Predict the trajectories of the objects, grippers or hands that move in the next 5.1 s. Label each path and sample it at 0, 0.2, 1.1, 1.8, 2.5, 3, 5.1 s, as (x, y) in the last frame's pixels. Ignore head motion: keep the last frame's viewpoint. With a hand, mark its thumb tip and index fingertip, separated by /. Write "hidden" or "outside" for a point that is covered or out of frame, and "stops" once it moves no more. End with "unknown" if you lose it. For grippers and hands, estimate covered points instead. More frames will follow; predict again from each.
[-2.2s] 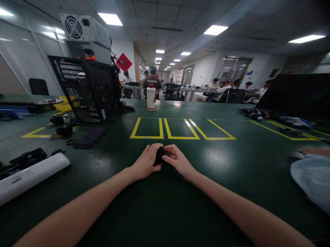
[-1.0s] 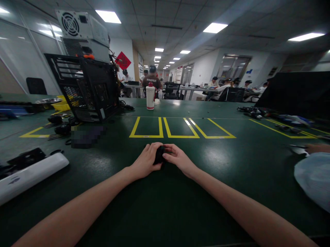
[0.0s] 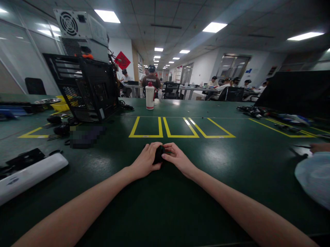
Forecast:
black computer mouse: (159, 154) (159, 154) (159, 155) (159, 155) (157, 153) (154, 150) hidden
left hand: (160, 163)/(163, 145) (160, 163)/(163, 145) (160, 163)/(164, 145) (160, 163)/(163, 145) (161, 161)/(162, 144) (159, 156)/(156, 142) unknown
right hand: (164, 156)/(164, 148) (164, 159)/(164, 149) (165, 154)/(163, 148) (164, 157)/(164, 148) (165, 158)/(166, 149) (167, 159)/(166, 149) (217, 188)/(214, 182)

